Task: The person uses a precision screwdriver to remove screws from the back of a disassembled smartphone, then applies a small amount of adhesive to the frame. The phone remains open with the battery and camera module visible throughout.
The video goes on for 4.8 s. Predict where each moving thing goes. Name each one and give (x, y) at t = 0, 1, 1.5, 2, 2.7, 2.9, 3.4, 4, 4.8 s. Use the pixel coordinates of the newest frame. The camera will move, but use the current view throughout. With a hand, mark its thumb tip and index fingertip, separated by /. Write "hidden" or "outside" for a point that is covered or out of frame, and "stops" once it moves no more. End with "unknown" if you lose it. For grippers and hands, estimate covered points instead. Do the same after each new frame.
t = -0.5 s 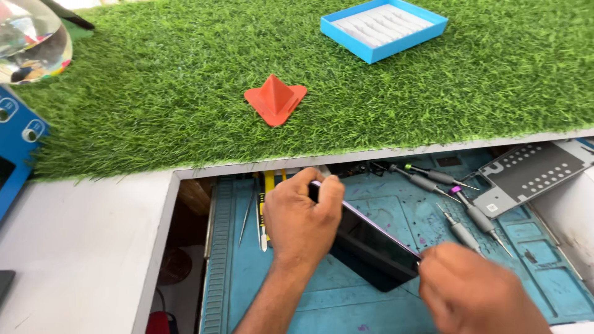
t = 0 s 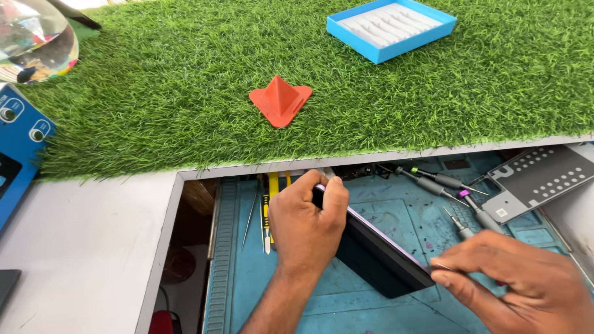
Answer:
purple smartphone with black screen: (376, 248) (368, 244) (371, 243) (379, 245) (378, 243) (379, 244) (384, 241) (421, 245) (390, 251)
small metal razor blade: (439, 267) (398, 240) (403, 230) (415, 232) (429, 235) stops
left hand: (335, 178)/(332, 196) (343, 174)/(332, 196) (341, 175)/(329, 197) (331, 175)/(331, 197) (332, 176)/(338, 199) (333, 176)/(338, 199) (368, 217)/(361, 186) (403, 265)/(398, 240) (345, 194)/(340, 182)
right hand: (448, 280)/(444, 264) (407, 258)/(406, 248) (413, 243)/(414, 233) (444, 255)/(441, 237) (437, 270)/(427, 253) (441, 270)/(432, 253) (419, 275)/(419, 250) (420, 267)/(422, 244) (443, 251)/(421, 235)

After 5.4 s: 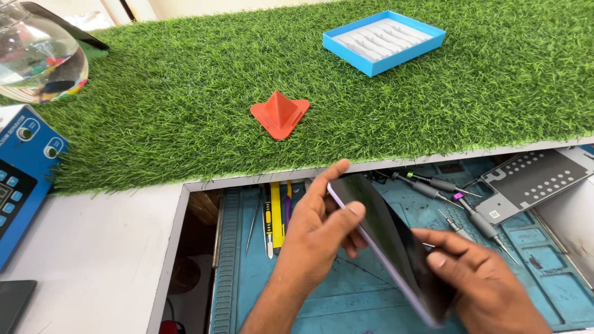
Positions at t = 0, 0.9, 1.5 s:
purple smartphone with black screen: (394, 249) (409, 290) (407, 295)
left hand: (353, 204)/(347, 169) (397, 276)/(383, 280) (406, 306)/(398, 286)
right hand: (434, 260)/(416, 241) (449, 185)/(459, 161) (459, 162)/(461, 158)

